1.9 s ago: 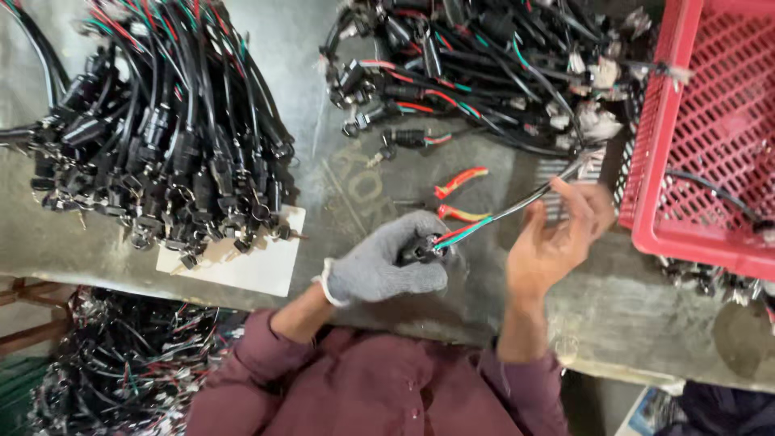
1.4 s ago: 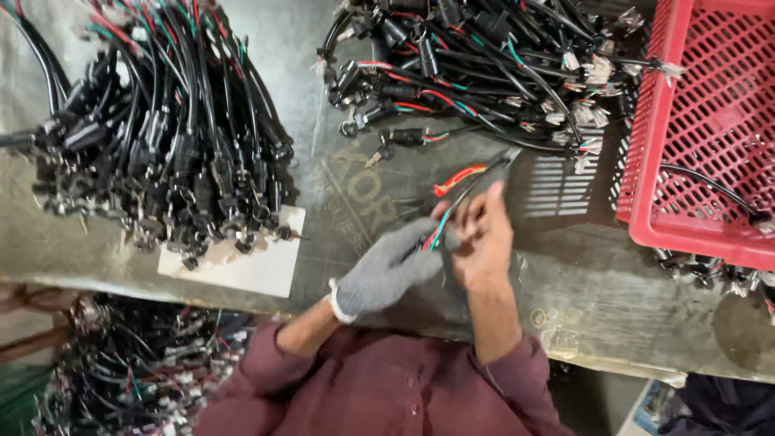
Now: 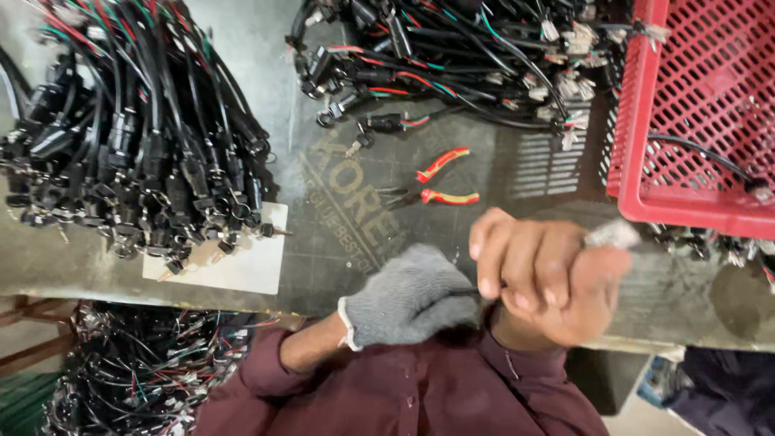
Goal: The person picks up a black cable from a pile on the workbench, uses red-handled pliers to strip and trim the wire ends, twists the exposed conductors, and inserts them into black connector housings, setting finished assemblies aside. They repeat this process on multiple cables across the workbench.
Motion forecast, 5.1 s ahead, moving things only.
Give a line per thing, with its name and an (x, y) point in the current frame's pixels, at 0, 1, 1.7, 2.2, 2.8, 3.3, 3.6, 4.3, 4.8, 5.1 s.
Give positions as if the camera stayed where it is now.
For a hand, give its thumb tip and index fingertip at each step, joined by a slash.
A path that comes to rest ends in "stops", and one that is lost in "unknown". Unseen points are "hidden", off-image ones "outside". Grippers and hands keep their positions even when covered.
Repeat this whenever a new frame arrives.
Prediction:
red and yellow pliers: (426, 187) (426, 187) (426, 187) (426, 187) (426, 187) (404, 252) (405, 260) (404, 269) (400, 272) (409, 278)
black cable with key switch: (487, 292) (335, 199) (348, 216) (337, 219) (362, 171) (436, 221) (416, 216) (422, 208) (432, 216) (443, 237)
left hand: (460, 311)/(462, 296) (405, 234)/(391, 190) (390, 302)/(403, 253) (384, 291)/(391, 281) (345, 231)/(351, 219) (363, 268)/(366, 238) (341, 259)/(367, 228) (358, 276)/(357, 234) (375, 296)/(376, 242) (377, 307)/(382, 251)
right hand: (631, 265)/(562, 305) (419, 241)/(418, 209) (395, 272)/(388, 271) (384, 287)/(354, 248) (387, 229)/(401, 179) (400, 257)/(397, 243) (384, 252)/(405, 245) (383, 269)/(409, 260) (380, 261)/(394, 255) (382, 282)/(392, 262)

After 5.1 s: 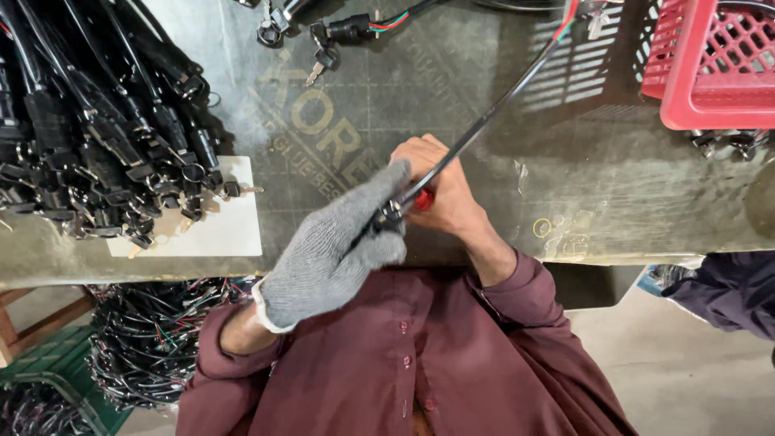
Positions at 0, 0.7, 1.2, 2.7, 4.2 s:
red and yellow pliers: (421, 197) (417, 88) stops
black cable with key switch: hidden hidden (433, 111) (518, 239) (304, 138)
left hand: (391, 241)/(387, 170) (241, 145)/(135, 93) (384, 150)/(331, 53) (491, 269)/(496, 229) (406, 184)/(386, 124)
right hand: (390, 207)/(400, 181) outside (502, 86)/(480, 71) (720, 143)/(611, 180) (422, 184)/(412, 152)

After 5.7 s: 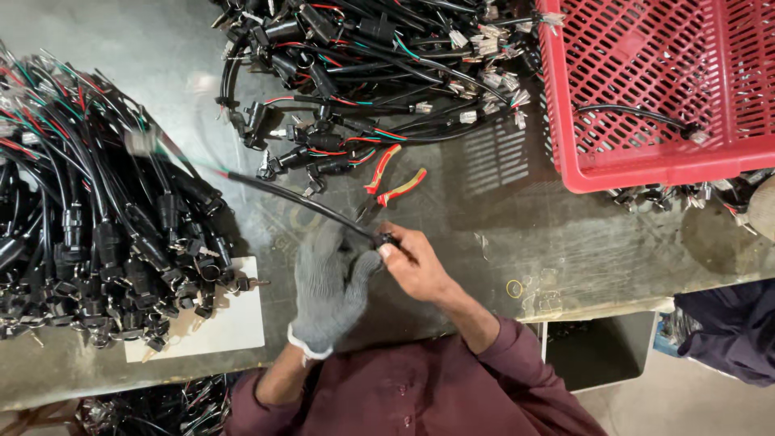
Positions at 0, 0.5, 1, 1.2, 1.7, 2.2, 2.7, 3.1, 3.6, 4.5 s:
red and yellow pliers: (380, 193) (380, 193) (380, 193) (380, 193) (407, 193) (382, 250) (388, 259) (397, 265) (393, 267) (400, 210)
black cable with key switch: (309, 203) (312, 231) (349, 202) (315, 176) (376, 163) (413, 194) (386, 189) (406, 193) (408, 196) (221, 148)
left hand: (369, 254)/(349, 225) (383, 292)/(393, 270) (376, 242)/(381, 221) (338, 233)/(343, 213) (344, 246)/(359, 229) (344, 258)/(345, 227) (371, 279)/(341, 228) (365, 278)/(345, 235) (374, 286)/(351, 227) (262, 245)/(199, 205)
right hand: (381, 249)/(385, 255) (377, 281)/(379, 286) (381, 223)/(382, 211) (350, 259)/(354, 213) (381, 201)/(405, 181) (375, 253)/(373, 235) (379, 268)/(383, 246) (381, 268)/(395, 250) (374, 272)/(391, 253) (389, 139)/(391, 124)

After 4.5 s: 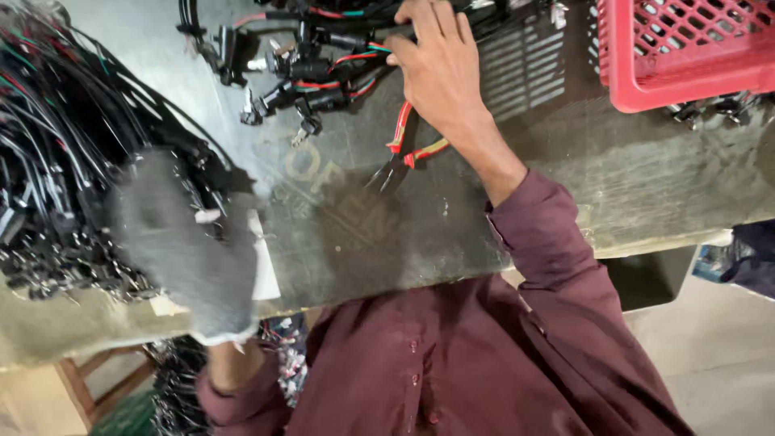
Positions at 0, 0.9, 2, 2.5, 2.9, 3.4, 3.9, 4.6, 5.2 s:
black cable with key switch: hidden (407, 135) (449, 221) (323, 167) (282, 201) (320, 130) (299, 149) (346, 248) (315, 117)
left hand: (251, 198)/(168, 159) (369, 193)/(376, 175) (426, 262)/(431, 250) (344, 189)/(351, 166) (364, 206)/(341, 177) (372, 189)/(352, 151) (380, 211)/(357, 180) (391, 259)/(394, 235) (365, 187)/(362, 162)
right hand: (386, 57)/(385, 36) (390, 157)/(358, 195) (551, 166)/(500, 221) (384, 185)/(373, 175) (390, 195)/(381, 168) (398, 188)/(391, 160) (386, 201)/(379, 190) (383, 267)/(393, 269) (370, 197)/(374, 155)

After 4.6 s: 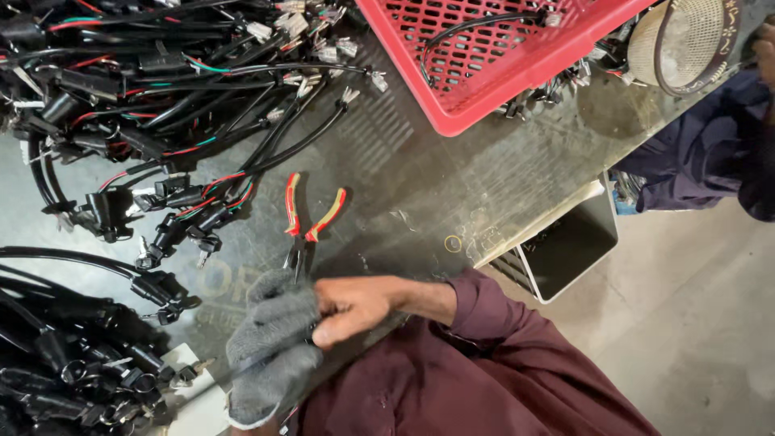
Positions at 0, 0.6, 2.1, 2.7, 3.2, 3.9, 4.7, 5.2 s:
red and yellow pliers: (304, 230) (304, 230) (299, 284) (315, 285) (313, 296) (265, 240) stops
black cable with key switch: (272, 345) (199, 239) (258, 231) (297, 216) (309, 248) hidden hidden hidden
black cable with key switch: (254, 163) (254, 163) (254, 163) (254, 163) (254, 163) (254, 163) (348, 212) (291, 299)
left hand: (315, 339)/(310, 315) (274, 279)/(265, 257) (300, 312)/(246, 284) (290, 326)/(259, 279) (312, 346)/(290, 286) (65, 375)/outside (299, 285)/(307, 269) (252, 311)/(257, 297)
right hand: (319, 345)/(334, 341) (278, 289)/(269, 248) (312, 294)/(301, 270) (327, 289)/(328, 271) (308, 296)/(306, 279) (262, 208)/(246, 177) (317, 215)/(298, 247) (306, 303)/(310, 292)

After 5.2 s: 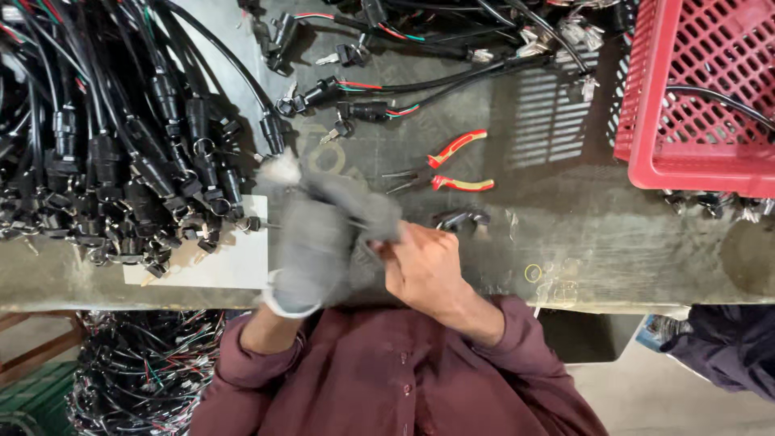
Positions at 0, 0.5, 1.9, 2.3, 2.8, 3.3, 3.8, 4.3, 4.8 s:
red and yellow pliers: (438, 172) (438, 172) (438, 172) (438, 172) (438, 172) (438, 172) (435, 218) (434, 229) (431, 230)
black cable with key switch: (369, 230) (519, 297) (323, 186) (362, 168) (332, 230) (339, 121) (450, 155) (451, 192) (448, 167)
left hand: (368, 225)/(373, 214) (474, 325)/(475, 331) (415, 233)/(399, 202) (418, 253)/(421, 204) (409, 277)/(412, 266) (363, 192)/(380, 190) (388, 230)/(402, 205) (397, 274)/(402, 213) (401, 253)/(388, 197)
right hand: (387, 243)/(398, 237) (725, 271)/(613, 316) (426, 231)/(419, 202) (414, 247)/(402, 240) (402, 279)/(375, 250) (408, 207)/(441, 147) (416, 219)/(424, 204) (409, 232)/(424, 216) (412, 234)/(427, 221)

